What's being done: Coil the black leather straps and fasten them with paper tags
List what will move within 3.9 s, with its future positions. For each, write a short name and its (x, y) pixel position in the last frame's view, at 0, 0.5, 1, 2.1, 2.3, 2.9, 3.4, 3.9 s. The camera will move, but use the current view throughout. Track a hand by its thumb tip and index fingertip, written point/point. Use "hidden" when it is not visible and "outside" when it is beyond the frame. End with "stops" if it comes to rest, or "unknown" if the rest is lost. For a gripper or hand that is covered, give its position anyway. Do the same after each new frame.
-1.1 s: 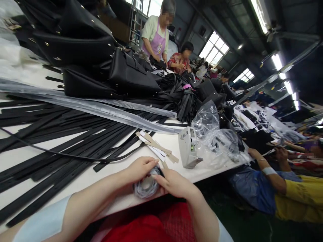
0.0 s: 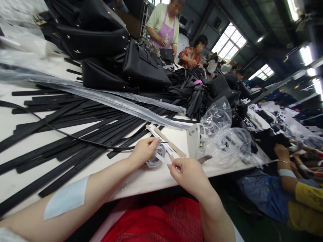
black strap in clear plastic sleeve: (156, 157) (156, 160) (166, 176) (178, 186) (174, 191) (179, 186) (171, 188) (177, 168)
white and brown paper tag: (171, 159) (165, 155) (178, 164) (196, 180) (192, 179) (189, 188) (185, 183) (186, 168)
left hand: (160, 139)/(162, 142) (165, 145)/(166, 149) (181, 177)/(181, 175) (196, 192)/(197, 188) (195, 189)/(191, 185) (189, 197)/(190, 185) (188, 190)/(189, 188) (194, 174)/(189, 167)
right hand: (171, 165)/(175, 174) (165, 158)/(164, 158) (183, 164)/(181, 167) (199, 182)/(196, 186) (200, 186)/(192, 188) (191, 193)/(187, 189) (193, 193)/(186, 177) (214, 152)/(210, 152)

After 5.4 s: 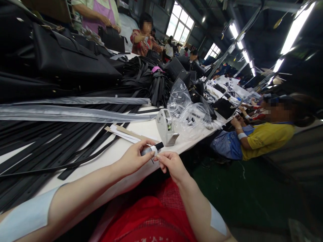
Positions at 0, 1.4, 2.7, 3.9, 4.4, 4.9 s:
black strap in clear plastic sleeve: (149, 152) (189, 121) stops
white and brown paper tag: (154, 151) (201, 110) hidden hidden hidden hidden
black strap in clear plastic sleeve: (71, 117) (71, 117) (39, 117) (94, 116) (221, 194) (202, 180)
left hand: (155, 152)/(157, 146) (149, 151)/(154, 143) (90, 120)/(99, 118) (12, 77)/(15, 79) unknown
right hand: (157, 156)/(154, 161) (210, 115)/(207, 117) (135, 162)/(135, 166) unknown

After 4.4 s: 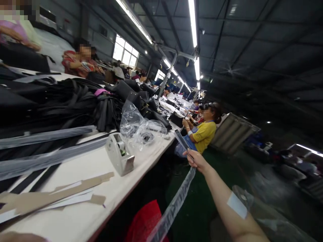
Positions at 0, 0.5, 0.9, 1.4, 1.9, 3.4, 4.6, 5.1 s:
black strap in clear plastic sleeve: (178, 200) (140, 207) (67, 232) outside (59, 202) (24, 215) (44, 206) (60, 210)
right hand: (187, 149)/(183, 155) (159, 157)/(159, 165) (117, 203)/(124, 199) outside (115, 174)/(117, 189) outside (127, 213)/(118, 236) (119, 200)/(110, 204)

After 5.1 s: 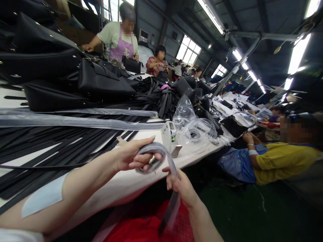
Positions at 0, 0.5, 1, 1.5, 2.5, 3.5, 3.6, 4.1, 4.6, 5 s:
black strap in clear plastic sleeve: (153, 156) (157, 146) (162, 159) (165, 206) (162, 205) (150, 156) (151, 157) (150, 161) (154, 154) (157, 163)
white and brown paper tag: hidden hidden hidden hidden (137, 152) (162, 163) (162, 162) (156, 160) (160, 159) (163, 165)
left hand: (153, 138)/(160, 160) (160, 152)/(162, 157) (167, 164)/(158, 170) (168, 227)/(151, 214) (161, 218)/(153, 212) (156, 145)/(156, 153) (155, 146)/(157, 153) (156, 149)/(156, 156) (158, 155)/(152, 158) (161, 166)/(155, 166)
right hand: (171, 174)/(163, 172) (150, 177)/(136, 189) (210, 158)/(184, 156) (186, 164)/(162, 167) (142, 153)/(140, 153) (169, 168)/(169, 172) (167, 167)/(167, 171) (158, 166)/(157, 168) (164, 162)/(162, 163) (164, 161)/(164, 161)

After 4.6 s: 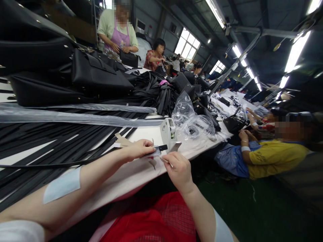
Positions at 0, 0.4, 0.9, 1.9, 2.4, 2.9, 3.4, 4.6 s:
black strap in clear plastic sleeve: (154, 151) (156, 160) (157, 162) (160, 179) (158, 163) (158, 164) (158, 159) (157, 148)
white and brown paper tag: (160, 156) (164, 161) (166, 160) (163, 170) (161, 161) (163, 161) (162, 156) (161, 154)
left hand: (158, 152)/(152, 155) (162, 162)/(156, 162) (165, 168)/(156, 165) (167, 180)/(157, 192) (162, 167)/(162, 172) (168, 157)/(162, 171) (166, 151)/(162, 166) (163, 154)/(158, 160)
right hand: (164, 159)/(162, 160) (165, 157)/(164, 158) (165, 163)/(165, 161) (163, 170)/(165, 169) (166, 165)/(159, 161) (181, 139)/(178, 141) (180, 148)/(179, 152) (158, 156)/(157, 157)

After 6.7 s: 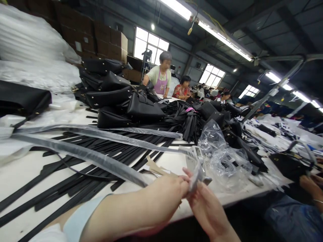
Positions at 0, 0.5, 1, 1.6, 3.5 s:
black strap in clear plastic sleeve: (116, 168) (171, 165) outside (227, 232) (200, 187)
left hand: (178, 193)/(183, 188) (136, 121)/(135, 122) outside/(200, 228) (197, 230)/(187, 239) (181, 170)/(176, 170)

